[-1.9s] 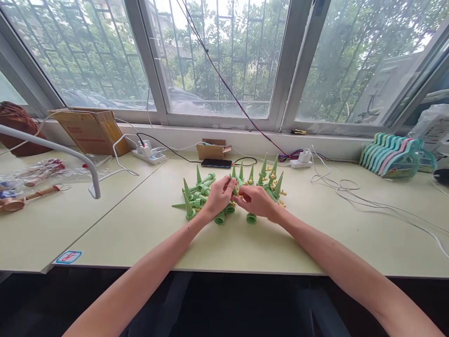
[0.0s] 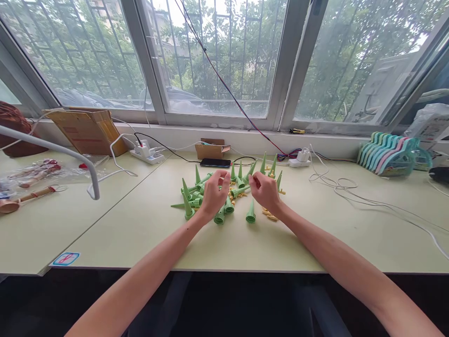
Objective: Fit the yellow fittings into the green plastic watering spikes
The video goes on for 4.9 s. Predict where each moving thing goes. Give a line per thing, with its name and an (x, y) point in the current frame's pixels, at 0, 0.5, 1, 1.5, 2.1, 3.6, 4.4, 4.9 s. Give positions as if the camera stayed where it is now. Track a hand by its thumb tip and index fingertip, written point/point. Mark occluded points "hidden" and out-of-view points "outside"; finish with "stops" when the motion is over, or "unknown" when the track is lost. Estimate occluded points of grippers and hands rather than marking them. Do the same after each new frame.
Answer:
left hand: (231, 175)/(230, 179) (236, 183)/(235, 188) (241, 194)/(240, 198) (239, 195)/(238, 199) (239, 199)/(238, 198) (234, 175)/(234, 186) (249, 194)/(244, 191) (242, 186)/(238, 186)
right hand: (250, 178)/(254, 186) (252, 175)/(254, 184) (254, 177)/(254, 182) (253, 182)/(253, 187) (252, 185)/(253, 190) (247, 178)/(251, 189) (246, 180)/(244, 176) (244, 189)/(242, 189)

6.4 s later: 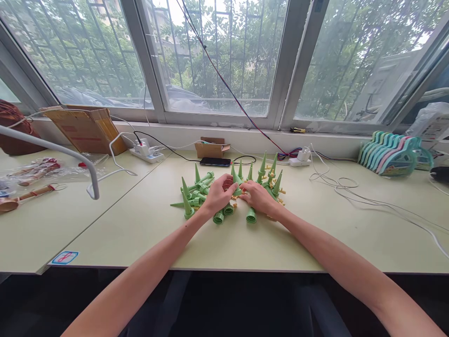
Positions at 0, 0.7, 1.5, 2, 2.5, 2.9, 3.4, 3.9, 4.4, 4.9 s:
right hand: (241, 195)/(240, 192) (245, 191)/(242, 195) (248, 179)/(243, 181) (247, 180)/(242, 181) (246, 182)/(241, 182) (246, 182)/(241, 183) (247, 181)/(242, 181) (246, 181)/(241, 182) stops

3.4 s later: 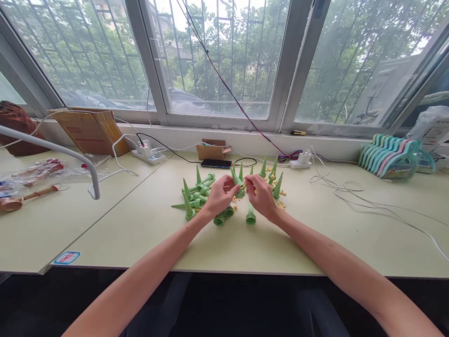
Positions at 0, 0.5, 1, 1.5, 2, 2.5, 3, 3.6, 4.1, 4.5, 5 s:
right hand: (248, 183)/(243, 183) (247, 183)/(242, 184) (246, 184)/(241, 184) (244, 184)/(241, 185) (244, 185)/(241, 189) (242, 186)/(240, 187) (241, 187)/(239, 186) (241, 187)/(240, 191) (240, 186)/(247, 196) (240, 187)/(242, 195) (240, 188)/(246, 196)

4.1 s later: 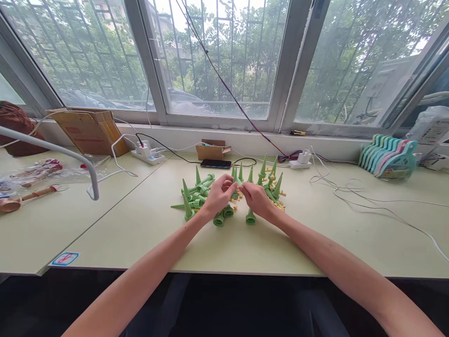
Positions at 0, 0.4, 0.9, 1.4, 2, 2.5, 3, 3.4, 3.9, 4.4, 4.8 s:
left hand: (240, 184)/(235, 185) (238, 181)/(233, 184) (239, 182)/(234, 183) (239, 182)/(235, 182) (233, 175)/(235, 187) (230, 173)/(234, 187) (239, 179)/(236, 187) (241, 181)/(237, 191) (243, 188)/(241, 187) (242, 187)/(240, 185) (234, 177)/(235, 191)

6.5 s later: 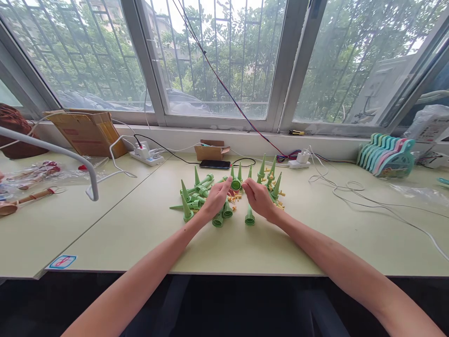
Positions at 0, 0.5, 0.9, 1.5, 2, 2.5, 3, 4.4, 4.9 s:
green plastic watering spike: (236, 184) (239, 183) (241, 182) (240, 181) (240, 181) (240, 182) (239, 186) (241, 193) (241, 192)
left hand: (232, 177)/(237, 195) (236, 182)/(235, 195) (239, 185)/(243, 185) (244, 191)/(244, 187) (245, 193)/(246, 187) (242, 192)/(245, 186) (240, 191)/(246, 184) (238, 183)/(237, 200) (243, 188)/(233, 196)

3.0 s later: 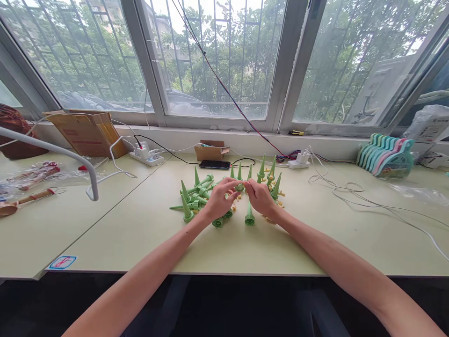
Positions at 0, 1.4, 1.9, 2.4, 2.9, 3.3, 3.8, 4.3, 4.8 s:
left hand: (240, 191)/(246, 185) (238, 183)/(237, 200) (243, 188)/(233, 196) (243, 190)/(237, 195) (243, 188)/(237, 193) (239, 184)/(241, 197) (232, 178)/(239, 204) (233, 180)/(236, 199) (239, 184)/(242, 182)

